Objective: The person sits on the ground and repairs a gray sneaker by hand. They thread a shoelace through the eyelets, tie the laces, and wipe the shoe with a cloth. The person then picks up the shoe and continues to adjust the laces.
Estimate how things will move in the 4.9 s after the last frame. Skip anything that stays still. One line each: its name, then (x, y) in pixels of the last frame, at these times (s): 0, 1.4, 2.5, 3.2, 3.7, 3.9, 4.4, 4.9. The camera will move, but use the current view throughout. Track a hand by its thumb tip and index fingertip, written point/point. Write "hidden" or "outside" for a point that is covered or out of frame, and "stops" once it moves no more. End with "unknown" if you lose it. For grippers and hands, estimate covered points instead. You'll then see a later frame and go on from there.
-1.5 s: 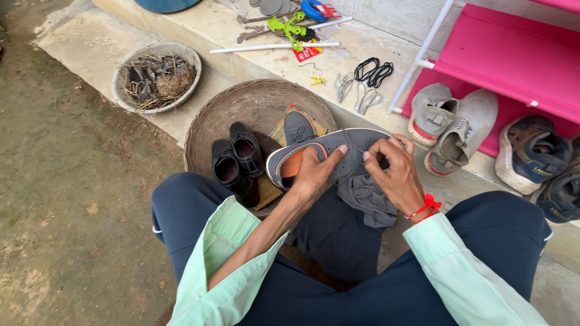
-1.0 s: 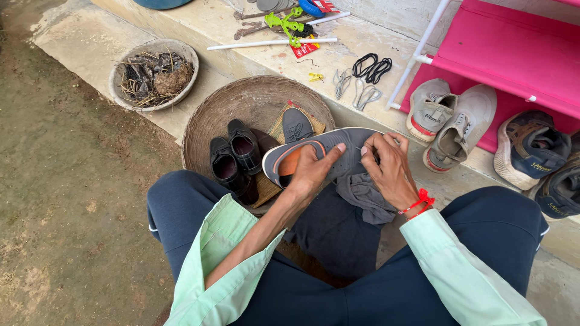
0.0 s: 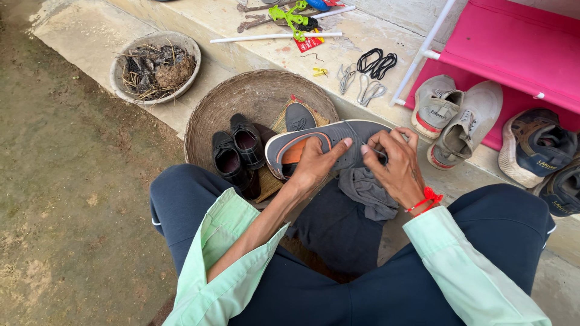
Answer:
left hand: (350, 140)/(352, 147) (344, 139)/(349, 143) (346, 145)/(349, 152) (350, 147)/(350, 154) (348, 146)/(344, 160) (349, 147)/(349, 155) stops

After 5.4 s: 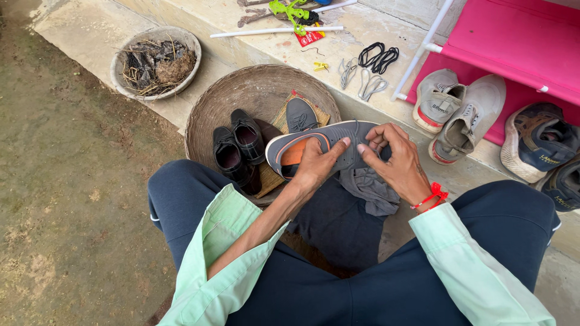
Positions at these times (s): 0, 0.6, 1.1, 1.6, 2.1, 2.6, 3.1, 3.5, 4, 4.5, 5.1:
gray sneaker with orange insole: (333, 146) (332, 147) (332, 147) (333, 148) (332, 147) (332, 147) (332, 149) (331, 148) (332, 150) (336, 141) (345, 110)
gray shoelace: (358, 143) (362, 145) (361, 146) (357, 145) (359, 146) (363, 146) (359, 147) (358, 148) (362, 148) (368, 139) (373, 103)
left hand: (347, 140)/(351, 143) (348, 139)/(352, 144) (349, 141)/(353, 146) (349, 141)/(352, 145) (349, 142)/(352, 145) (348, 141)/(352, 144) (348, 143)/(350, 149) (347, 142)/(351, 146) (350, 146)/(351, 152) (354, 133)/(357, 136) (353, 100)/(360, 105)
right hand: (364, 150)/(372, 141) (368, 149)/(374, 149) (366, 148)/(374, 148) (361, 148)/(369, 147) (366, 150)/(373, 147) (371, 151)/(376, 151) (363, 151)/(369, 148) (365, 152)/(373, 148) (371, 152)/(375, 150) (379, 141)/(384, 138) (378, 107)/(384, 103)

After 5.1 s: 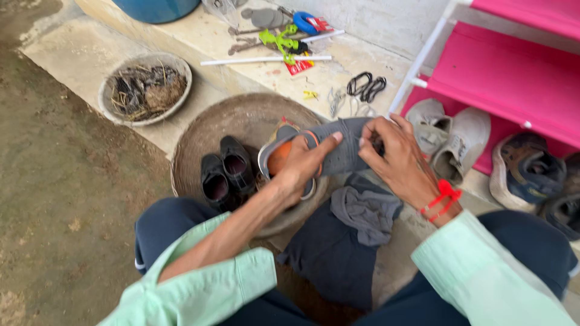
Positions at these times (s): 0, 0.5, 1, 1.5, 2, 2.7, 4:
gray sneaker with orange insole: (328, 149) (319, 142) (321, 148) (320, 153) stops
left hand: (337, 139)/(344, 143) (330, 134)/(337, 139) (336, 146)/(340, 145) (336, 149)/(341, 148) (340, 151)/(344, 149) stops
right hand: (362, 147)/(368, 143) (353, 145)/(359, 140) (357, 152)/(363, 149) (365, 154)/(368, 153) (353, 152)/(360, 146) (351, 153)/(359, 147) (367, 153)/(368, 154)

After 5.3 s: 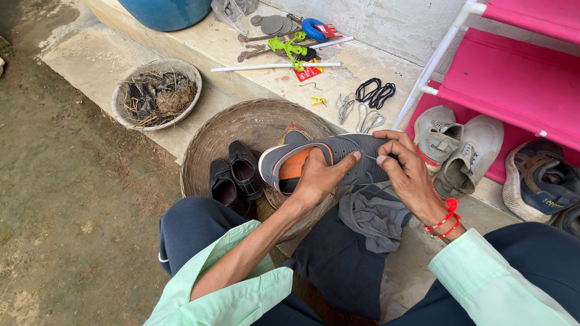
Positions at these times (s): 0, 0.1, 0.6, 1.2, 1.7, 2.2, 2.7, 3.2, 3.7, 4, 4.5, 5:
gray shoelace: (370, 158) (368, 158) (363, 161) (362, 162) (360, 163) (363, 163) (369, 161) (358, 161) (369, 165) (369, 166) (360, 168) (361, 168)
right hand: (380, 159)/(381, 162) (376, 158)/(378, 157) (366, 161)/(373, 161) (368, 160)/(379, 159) (363, 164)/(373, 156) (369, 164)/(376, 165) (387, 163)/(385, 173) (360, 168)/(373, 165) (378, 165)/(378, 170) (377, 166)/(380, 170) (366, 166)/(375, 165) (364, 170)/(374, 168)

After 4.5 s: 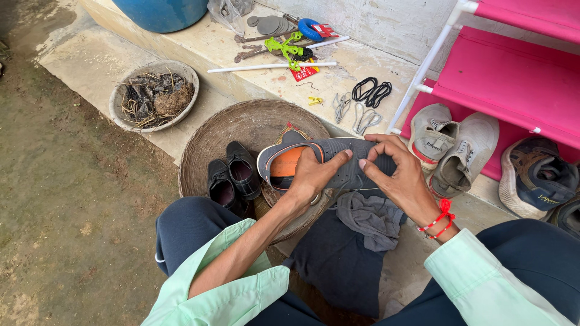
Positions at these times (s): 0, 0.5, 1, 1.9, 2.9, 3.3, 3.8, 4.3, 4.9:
left hand: (348, 154)/(348, 157) (350, 155)/(350, 160) (352, 156)/(350, 160) (340, 154)/(343, 159) (344, 160)/(342, 162) (343, 161)/(341, 164) (347, 160)/(345, 162) (348, 159)/(345, 162) (354, 166)/(345, 162)
right hand: (362, 164)/(371, 163) (361, 168)/(370, 166) (370, 167)/(376, 169) (357, 176)/(367, 176) (357, 178)/(368, 176) (355, 175)/(363, 173) (357, 175)/(366, 173) (359, 170)/(366, 167) (359, 164)/(365, 160)

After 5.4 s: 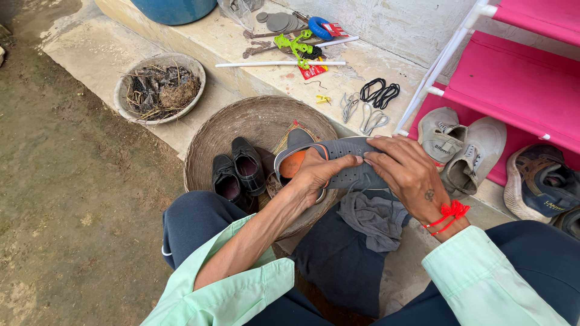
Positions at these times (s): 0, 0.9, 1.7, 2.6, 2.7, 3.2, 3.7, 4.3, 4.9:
gray sneaker with orange insole: (339, 163) (337, 164) (334, 162) (334, 153) stops
gray shoelace: (364, 163) (368, 168) (362, 168) (362, 154) (363, 155) (383, 156) (386, 159) (371, 165) (362, 168)
left hand: (359, 160)/(353, 156) (363, 168)/(359, 163) (357, 165)/(348, 161) (357, 153)/(352, 150) (356, 154)/(349, 150) (352, 150)/(346, 145) (345, 150)/(342, 148) (342, 161)/(339, 151) (347, 163)/(340, 152)
right hand: (371, 167)/(371, 153) (372, 166)/(374, 155) (365, 170)/(369, 156) (367, 163)/(369, 151) (369, 159)/(370, 148) (382, 144)/(385, 138) (390, 138)/(390, 131) (374, 160)/(373, 149) (363, 165)/(366, 162)

